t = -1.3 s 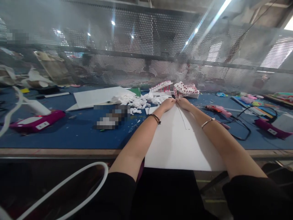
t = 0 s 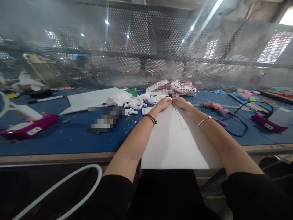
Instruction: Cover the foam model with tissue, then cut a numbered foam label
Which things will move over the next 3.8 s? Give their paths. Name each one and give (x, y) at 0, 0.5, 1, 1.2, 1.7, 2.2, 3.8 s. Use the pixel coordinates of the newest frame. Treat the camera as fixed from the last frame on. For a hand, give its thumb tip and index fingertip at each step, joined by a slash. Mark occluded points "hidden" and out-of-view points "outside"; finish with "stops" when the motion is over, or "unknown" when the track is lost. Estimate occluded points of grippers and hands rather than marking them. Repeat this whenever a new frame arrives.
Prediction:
left hand: (175, 102)/(174, 100) (175, 101)/(173, 100) (175, 100)/(174, 99) (175, 100)/(174, 99) (174, 106)/(172, 103) (174, 107)/(173, 104) (169, 101)/(167, 98)

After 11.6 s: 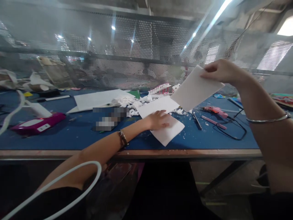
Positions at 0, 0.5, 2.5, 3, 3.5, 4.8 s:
rectangular white foam piece: (196, 89) (184, 95) (153, 92) (154, 94) (152, 90) (161, 97)
left hand: (168, 124)/(170, 115) (166, 101)/(169, 103) (160, 103)/(162, 106) (162, 103)/(162, 108) (159, 99)/(160, 103) (167, 108)/(171, 117)
right hand: (203, 75)/(202, 77) (203, 80)/(198, 82) unknown

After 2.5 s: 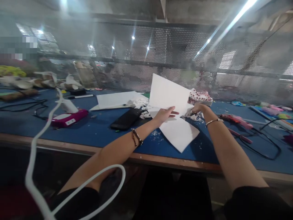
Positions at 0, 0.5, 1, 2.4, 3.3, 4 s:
rectangular white foam piece: (168, 96) (169, 98) (169, 94) (178, 101) (178, 102) (165, 90)
scissors with yellow and red handles: hidden hidden hidden (208, 110) (211, 112) (199, 113)
left hand: (175, 107)/(177, 111) (176, 108)/(177, 113) (175, 104)/(175, 108) (183, 114)/(187, 123) (186, 116)/(185, 127) (174, 99)/(177, 112)

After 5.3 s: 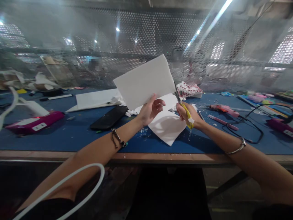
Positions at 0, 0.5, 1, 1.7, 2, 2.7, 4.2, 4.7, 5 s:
scissors with yellow and red handles: (183, 106) (183, 105) (182, 105) (183, 105) (182, 106) (180, 106) (182, 105) (182, 102) (187, 100)
right hand: (175, 105)/(180, 113) (174, 106)/(178, 110) (174, 106)/(178, 110) (174, 105)/(178, 111) (172, 107)/(178, 111) (172, 107)/(179, 112) (175, 107)/(184, 115) (175, 105)/(182, 112) (181, 99)/(182, 109)

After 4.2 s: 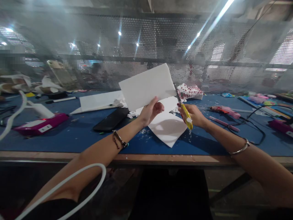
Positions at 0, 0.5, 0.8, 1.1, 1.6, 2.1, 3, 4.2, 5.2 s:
rectangular white foam piece: (148, 87) (146, 85) (145, 85) (150, 87) (153, 88) (154, 90) (156, 92) (159, 93) (159, 95)
scissors with yellow and red handles: (183, 107) (183, 104) (187, 102) (183, 108) (185, 107) (186, 107) (186, 105) (189, 105) (189, 106)
left hand: (157, 94)/(160, 109) (157, 93)/(159, 106) (156, 91)/(157, 104) (159, 95)/(162, 110) (162, 96)/(164, 113) (165, 100)/(163, 118) (165, 100)/(164, 117) (168, 104)/(165, 122) (169, 104)/(165, 121)
right hand: (176, 109)/(184, 116) (176, 107)/(183, 113) (182, 101)/(183, 110) (176, 107)/(177, 114) (177, 106)/(181, 115) (178, 105)/(184, 118) (179, 102)/(186, 115) (182, 101)/(185, 119) (186, 99)/(191, 115)

